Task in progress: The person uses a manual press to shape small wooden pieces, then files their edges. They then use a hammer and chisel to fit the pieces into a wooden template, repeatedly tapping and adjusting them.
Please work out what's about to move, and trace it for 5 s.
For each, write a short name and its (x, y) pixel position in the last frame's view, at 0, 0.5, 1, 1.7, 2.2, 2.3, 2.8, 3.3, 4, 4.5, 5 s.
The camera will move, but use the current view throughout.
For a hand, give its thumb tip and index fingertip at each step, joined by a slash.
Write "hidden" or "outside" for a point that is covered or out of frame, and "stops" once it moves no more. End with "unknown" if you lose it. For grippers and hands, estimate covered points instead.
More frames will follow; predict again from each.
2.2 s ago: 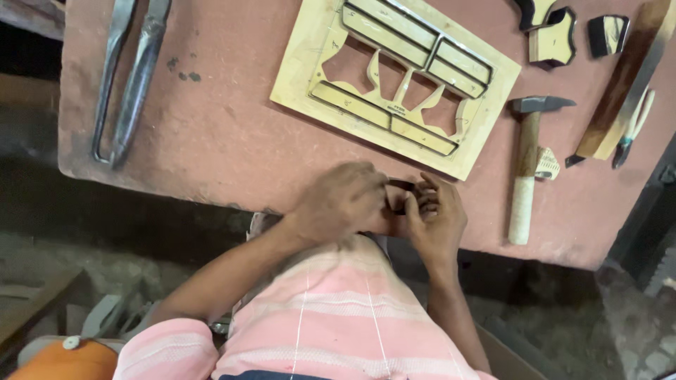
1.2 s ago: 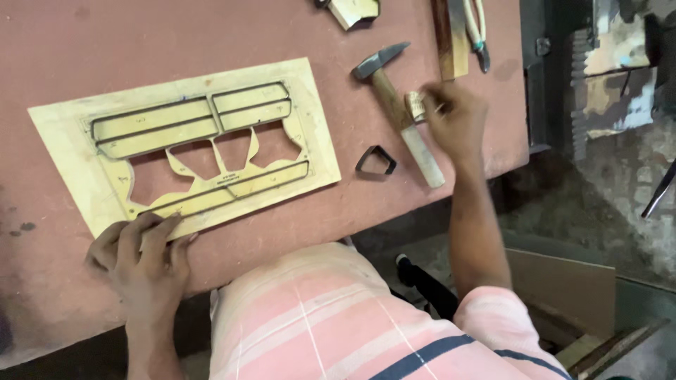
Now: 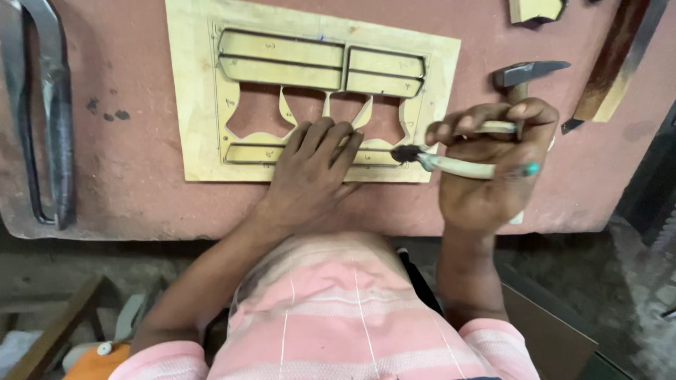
wooden die template board: (315, 97) (312, 92) (312, 92) (312, 92) (312, 92) (312, 92) (312, 92) (312, 92) (315, 56) (358, 79) (343, 81)
white-handled pliers: (449, 156) (386, 137) (385, 138) (378, 135) (363, 158) (364, 141) (420, 122) (428, 157) (456, 216) (468, 261) (490, 228)
left hand: (356, 187)/(355, 138) (362, 170)/(356, 133) (363, 159)/(355, 139) (363, 158)/(356, 138) (322, 176)/(315, 137) (323, 175)/(316, 135) (330, 173)/(315, 122) (323, 172)/(316, 124) (372, 163)/(341, 115) (402, 58)/outside (347, 65)/outside
right hand: (536, 159)/(506, 136) (452, 177)/(437, 142) (461, 183)/(434, 146) (454, 179)/(422, 120) (368, 234)/(381, 207) (395, 192)/(394, 177) (504, 142)/(477, 112) (428, 174)/(446, 172) (456, 199)/(486, 208) (470, 230)/(493, 230) (523, 196)/(533, 186)

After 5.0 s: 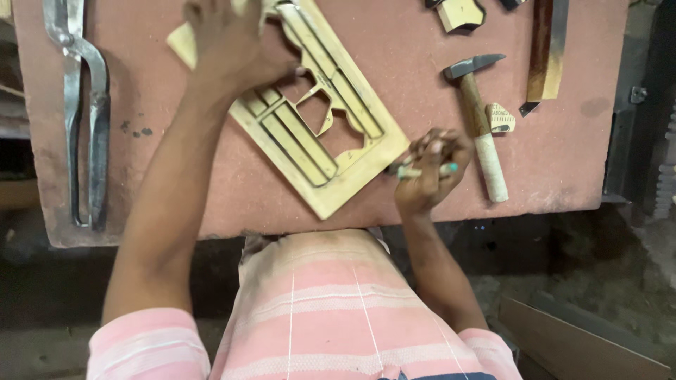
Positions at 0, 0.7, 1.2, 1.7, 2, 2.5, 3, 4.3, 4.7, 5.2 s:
wooden die template board: (294, 93) (282, 161) (283, 167) (283, 167) (283, 167) (283, 167) (283, 167) (283, 167) (298, 160) (302, 151)
white-handled pliers: (414, 170) (312, 44) (274, 28) (295, 54) (298, 59) (294, 59) (296, 73) (298, 39) (362, 8) (410, 20)
left hand: (290, 75)/outside (272, 154)/(233, 114) (322, 130)/(318, 100) (325, 125)/(319, 104) (327, 124)/(318, 105) (327, 122)/(319, 105) (317, 128)/(308, 90) (321, 133)/(320, 101) (299, 162)/(299, 138) (315, 212)/(305, 173)
right hand: (437, 140)/(445, 133) (436, 74)/(424, 81) (370, 78)/(357, 77) (359, 77)/(356, 81) (361, 79)/(356, 81) (357, 79)/(354, 78) (313, 101)/(326, 114) (388, 99)/(380, 88) (370, 45)/(374, 33) (442, 115)/(456, 88)

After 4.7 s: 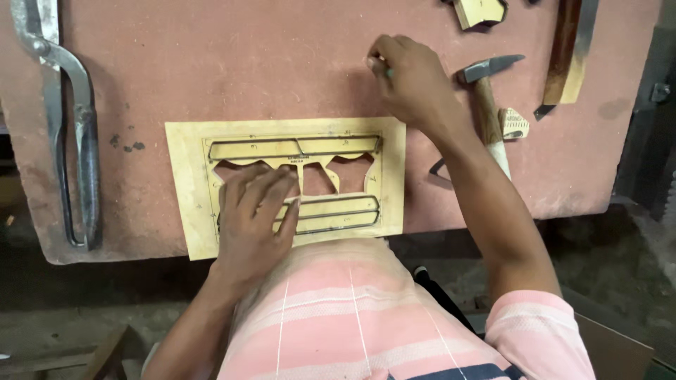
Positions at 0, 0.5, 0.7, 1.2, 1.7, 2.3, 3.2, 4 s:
wooden die template board: (290, 182) (294, 168) (294, 167) (292, 168) (210, 94) (293, 101) (306, 44) (303, 80)
bent dark steel loop: (439, 171) (439, 171) (439, 171) (439, 171) (439, 171) (436, 162) (435, 145) (331, 108)
white-handled pliers: (382, 70) (450, 101) stops
left hand: (294, 202)/(293, 178) (313, 249)/(301, 210) (315, 250)/(302, 208) (316, 244)/(301, 205) (283, 172)/(244, 133) (302, 204)/(286, 172) (349, 174)/(329, 129) (316, 169)/(313, 156)
right hand: (374, 57)/(379, 43) (454, 140)/(472, 114) (550, 157)/(560, 145) (508, 222)/(481, 210) (438, 186)/(458, 145) (423, 172)/(439, 150) (430, 164)/(445, 130) (339, 126)/(327, 85)

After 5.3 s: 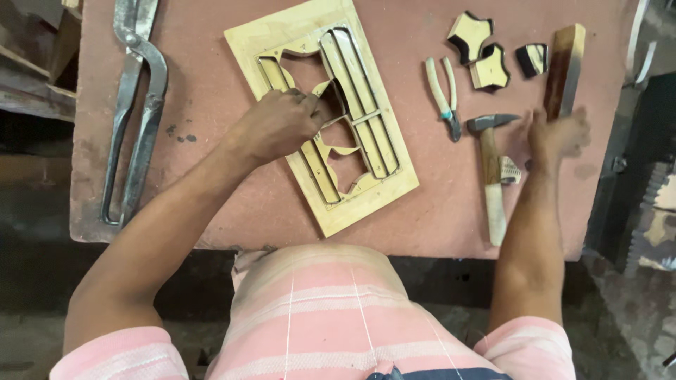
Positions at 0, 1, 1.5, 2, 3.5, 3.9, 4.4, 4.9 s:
bent dark steel loop: (330, 100) (336, 106) (334, 109) (342, 114) (347, 121) hidden hidden hidden
small wooden insert with printed side: (509, 170) (509, 170) (509, 170) (509, 170) (426, 146) (342, 127) stops
long wooden block: (563, 76) (379, 161) (373, 167) (372, 126) (514, 183) (514, 183) (515, 178) (557, 118)
left hand: (305, 121)/(308, 117) (311, 124)/(305, 125) (317, 121)/(308, 128) (316, 124)/(316, 128) (345, 169)/(335, 121) (331, 149)/(323, 115) (332, 148)/(320, 124) (316, 148)/(313, 135)
right hand: (536, 109)/(575, 108) (393, 207)/(419, 173) (388, 210)/(414, 176) (385, 173)/(405, 134) (409, 157)/(428, 125) (387, 152)/(416, 119) (479, 191)/(477, 173) (446, 82)/(450, 74)

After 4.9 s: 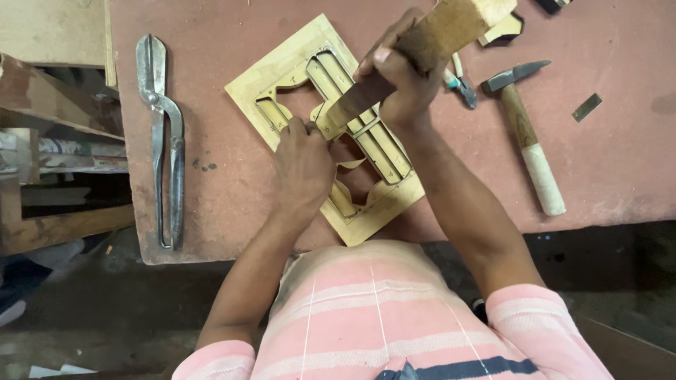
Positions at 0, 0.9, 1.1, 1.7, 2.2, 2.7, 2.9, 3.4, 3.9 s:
small wooden insert with printed side: (328, 121) (342, 90) stops
long wooden block: (412, 61) (367, 80) (461, 54) (567, 20) (513, 19) (500, 63) (425, 53) (477, 80) (483, 130)
hammer with white-taped handle: (526, 137) (526, 137) (526, 137) (526, 137) (526, 137) (526, 137) (526, 137) (526, 137) (564, 124)
left hand: (316, 144)/(312, 133) (377, 216)/(371, 176) (374, 218)/(371, 178) (370, 224)/(365, 173) (373, 231)/(367, 174) (373, 227)/(367, 170) (376, 225)/(367, 168) (373, 224)/(366, 168) (367, 217)/(365, 171)
right hand: (400, 48)/(403, 39) (399, 51)/(404, 27) (455, 39)/(462, 13) (548, 34)/(560, 6) (521, 16)/outside (465, 63)/(452, 32) (429, 72)/(430, 40) (448, 90)/(455, 80) (553, 138)/(583, 138)

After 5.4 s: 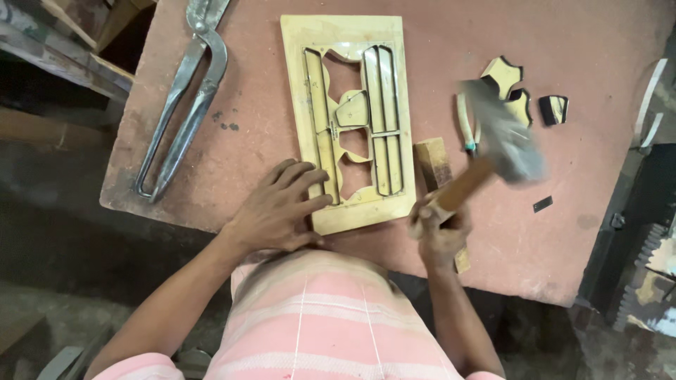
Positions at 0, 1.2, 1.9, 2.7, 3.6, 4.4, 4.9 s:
hammer with white-taped handle: (470, 179) (503, 226) (498, 261) stops
dark steel band loop: (548, 111) (548, 111) (548, 111) (382, 211) (362, 241) (348, 194) (370, 150)
small plain wooden insert: (558, 108) (558, 108) (558, 108) (370, 212) (367, 256) (413, 239) (419, 240)
left hand: (321, 240)/(330, 198) (312, 201)/(308, 163) (341, 232)/(351, 202) (364, 217)/(363, 189) (368, 264)/(347, 245) (341, 211)/(331, 199) (352, 156)/(354, 119)
right hand: (427, 195)/(431, 192) (488, 207)/(495, 220) (497, 154)/(515, 146) (394, 212)/(389, 198) (362, 276)/(374, 217) (401, 255)/(417, 209) (364, 167)/(373, 132)

